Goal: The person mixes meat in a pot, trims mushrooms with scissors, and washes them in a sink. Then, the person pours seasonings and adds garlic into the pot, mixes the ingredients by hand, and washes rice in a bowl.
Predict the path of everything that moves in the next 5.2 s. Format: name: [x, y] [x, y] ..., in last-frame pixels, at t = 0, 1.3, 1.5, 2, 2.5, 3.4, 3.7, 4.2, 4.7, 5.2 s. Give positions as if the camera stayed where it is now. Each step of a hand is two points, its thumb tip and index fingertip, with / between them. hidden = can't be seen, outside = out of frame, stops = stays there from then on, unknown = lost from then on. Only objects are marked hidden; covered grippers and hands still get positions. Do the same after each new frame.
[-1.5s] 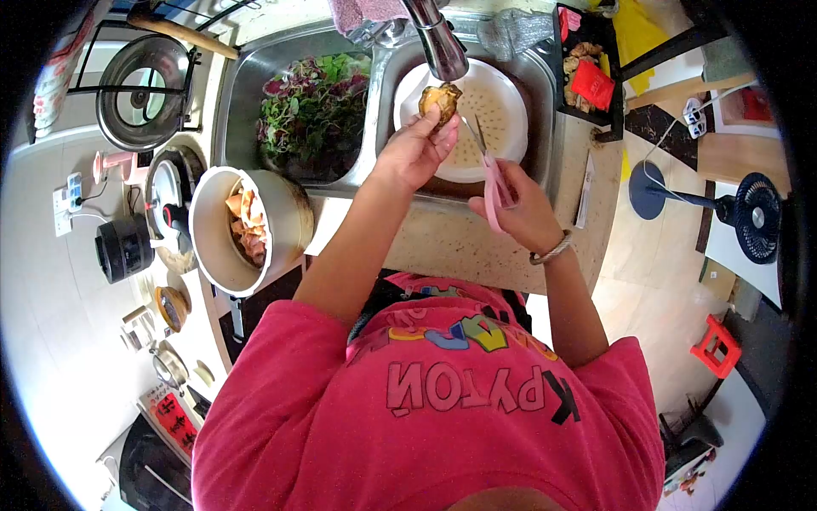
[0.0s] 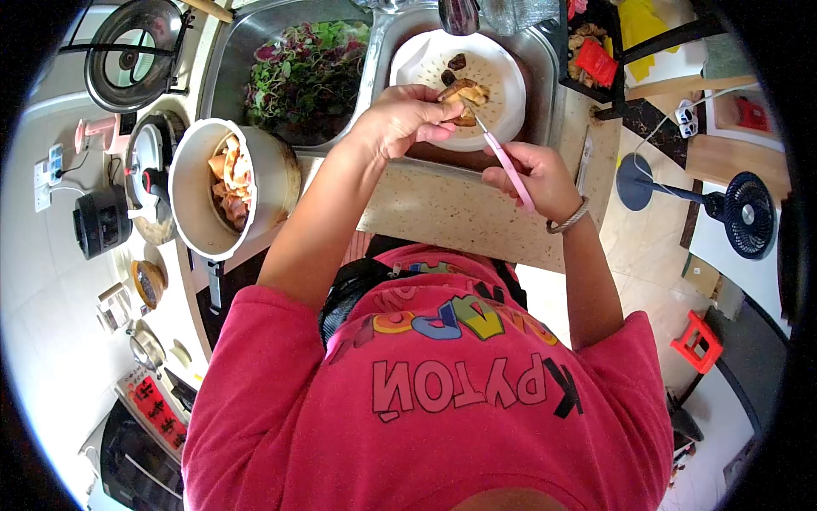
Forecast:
pink-handled scissors: [500, 156] [579, 194] stops
brown mushroom pieces: [462, 97] [460, 74] [443, 84] [456, 74] [454, 69] [466, 74] [470, 75] [462, 79] [455, 82] hidden
left hand: [460, 107]/[451, 102] [459, 85]/[462, 73] [451, 67]/[453, 63] [442, 51]/[452, 50] [389, 9]/[392, 6] [458, 40]/[474, 41] [451, 41]/[459, 47] [436, 34]/[451, 44] [433, 48]/[453, 48] [464, 45]/[472, 49]
right hand: [485, 178]/[489, 163] [590, 204]/[598, 185] [507, 128]/[512, 108] [474, 65]/[464, 66] [453, 41]/[455, 46] [473, 35]/[459, 45] [485, 52]/[464, 53] [461, 41]/[453, 42] [477, 50]/[455, 49] [482, 42]/[468, 45]

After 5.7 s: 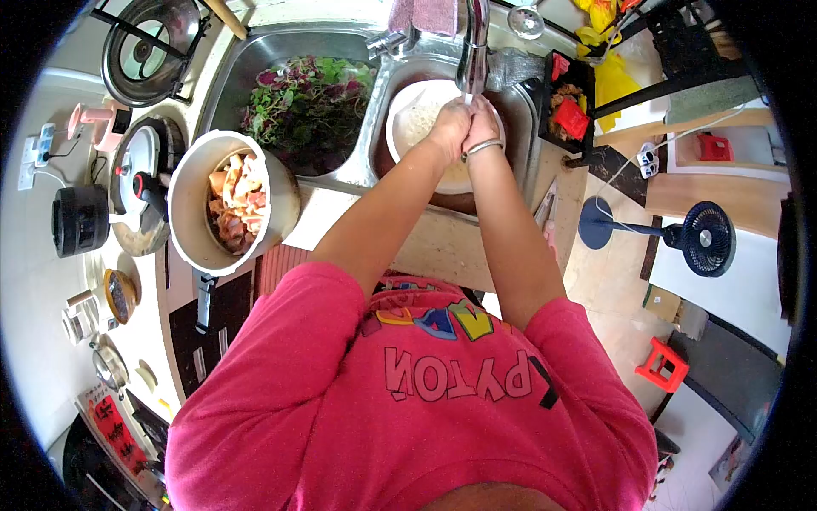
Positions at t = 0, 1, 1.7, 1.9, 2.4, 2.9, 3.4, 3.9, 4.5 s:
brown mushroom pieces: hidden [465, 123] [461, 119] [459, 117] [452, 114] [402, 165] hidden hidden hidden
left hand: [477, 105]/[482, 100] [445, 86]/[459, 94] [443, 90]/[462, 90] [450, 85]/[465, 97] [389, 22]/[398, 30] [409, 211]/[406, 168] [336, 455]/[336, 456] [358, 480]/[364, 476] outside
right hand: [477, 91]/[467, 92] [486, 92]/[462, 90] [486, 100]/[476, 94] [462, 91]/[451, 92] [461, 89]/[451, 90] [428, 134]/[430, 131] [223, 204]/[210, 206] [216, 426]/[209, 422] [238, 453]/[237, 446]

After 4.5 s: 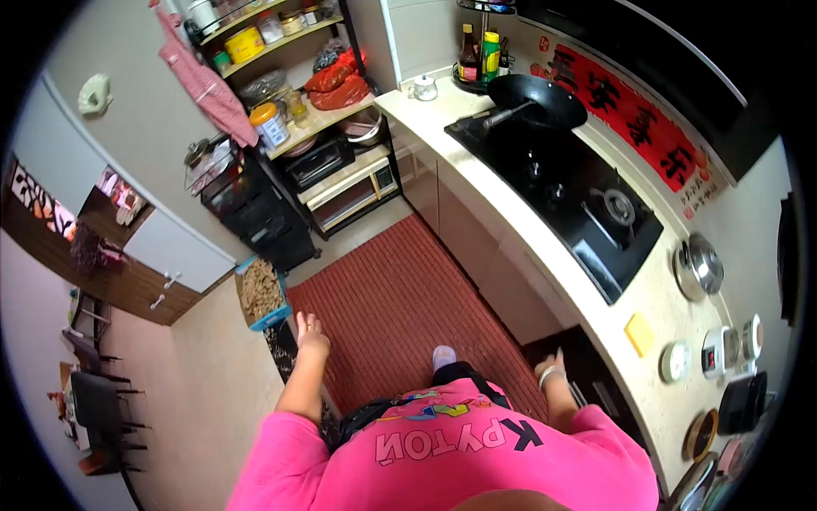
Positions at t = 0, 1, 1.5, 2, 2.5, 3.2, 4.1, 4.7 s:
black rotating condiment rack: [477, 77] [459, 56] [467, 62] [472, 68] [475, 74] [475, 74] [475, 74] hidden
green bottle with yellow flip cap: hidden hidden hidden [476, 35] [459, 37] [444, 22] [407, 228] outside
dark sauce bottle with orange label and black cap: hidden [465, 43] [469, 46] [472, 59] [480, 55] [480, 55] hidden hidden
left hand: [320, 304]/[329, 308] [448, 73]/[450, 62] [449, 69]/[451, 68] [459, 85]/[467, 78] [455, 64]/[462, 59] [453, 16]/[452, 17] [391, 243]/[409, 256] outside
right hand: [521, 364]/[524, 361] [461, 249]/[463, 257] [454, 223]/[454, 231] [427, 214]/[425, 222] [420, 216]/[417, 223] [399, 216]/[394, 223] [386, 215]/[407, 221] outside

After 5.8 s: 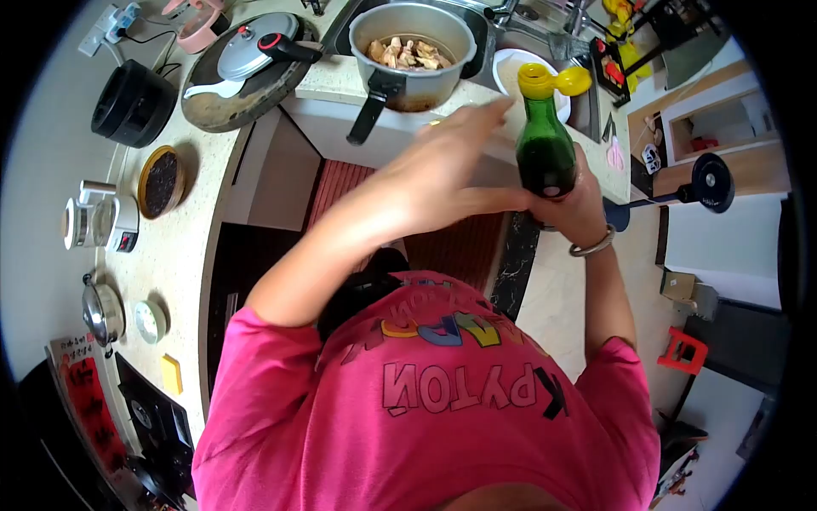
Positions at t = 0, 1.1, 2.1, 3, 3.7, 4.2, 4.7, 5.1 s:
green bottle with yellow flip cap: [545, 147] [497, 33] [503, 36] [494, 36] [477, 28] [482, 14] outside [241, 481]
left hand: [517, 187]/[508, 111] [320, 330]/[323, 333] [322, 318]/[324, 320] [320, 326]/[325, 328] [330, 335]/[332, 339] [329, 335]/[331, 338] [288, 349]/[281, 346] [260, 510]/outside
right hand: [523, 195]/[549, 147] [519, 50]/[511, 23] [528, 51]/[521, 27] [522, 55]/[510, 26] [509, 44]/[495, 18] [512, 36]/[500, 9] [475, 34]/[447, 10] [288, 457]/[250, 445]

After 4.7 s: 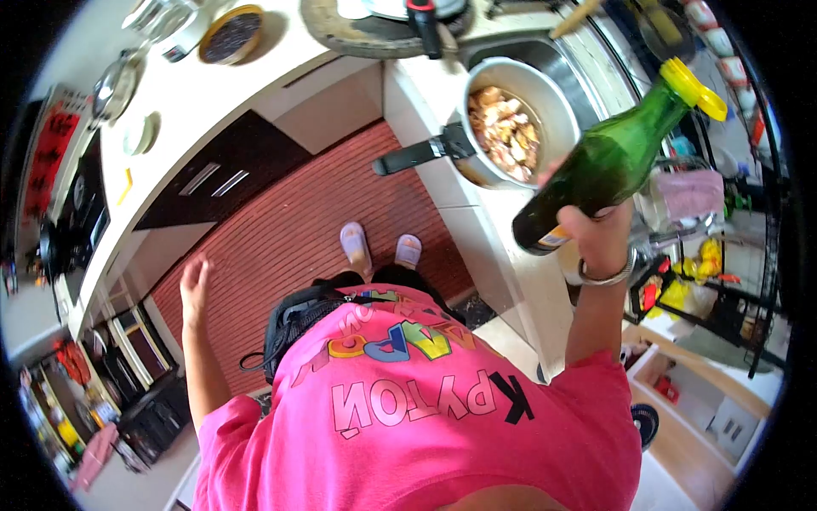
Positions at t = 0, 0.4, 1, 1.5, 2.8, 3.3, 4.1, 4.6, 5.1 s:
green bottle with yellow flip cap: [605, 166] [97, 367] [74, 402] [56, 387] [36, 286] stops
dark sauce bottle with orange label and black cap: hidden hidden hidden [40, 265] [40, 265] [40, 265] [28, 298] [57, 349] [88, 366]
left hand: [208, 263]/[207, 254] [106, 380]/[83, 368] [76, 399]/[65, 405] [113, 427]/[110, 438] [120, 401]/[123, 402] [104, 391]/[107, 389] [50, 363]/[45, 354] [58, 366]/[51, 349] [84, 376]/[80, 365]
right hand: [552, 212]/[561, 159] [148, 347]/[129, 319] [99, 396]/[85, 383] [67, 391]/[58, 378] [42, 287]/[39, 277] [41, 304]/[39, 291] [22, 308]/[20, 306] [37, 360]/[35, 355] [66, 400]/[60, 392]

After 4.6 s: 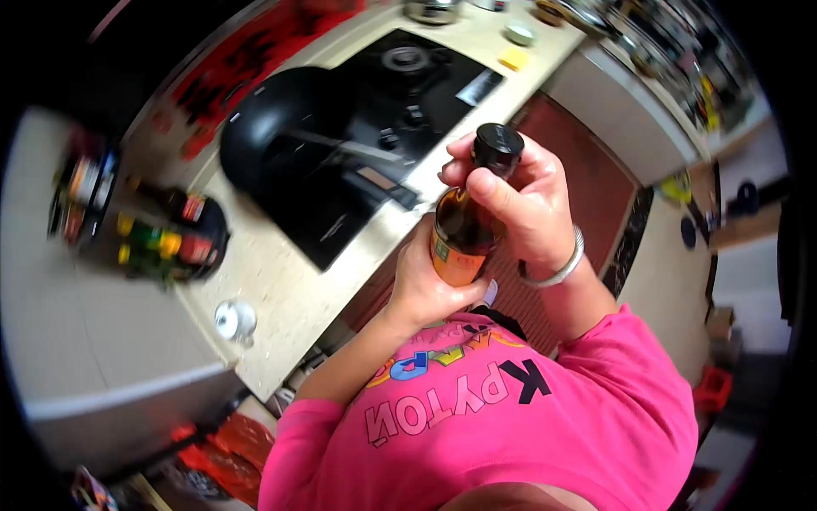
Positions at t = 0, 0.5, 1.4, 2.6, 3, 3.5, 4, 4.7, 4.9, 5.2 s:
dark sauce bottle with orange label and black cap: [468, 224] [637, 141] [655, 68] [674, 71] [672, 72] [671, 71] [671, 67] stops
left hand: [489, 278]/[459, 211] [643, 157]/[640, 130] [665, 69]/[664, 58] [620, 30]/[617, 30] stops
right hand: [469, 180]/[461, 150] [694, 125]/[688, 108] [683, 67]/[688, 65] [674, 65]/[673, 58] [674, 66]/[672, 58] [674, 66]/[671, 58] [672, 62]/[670, 55] stops

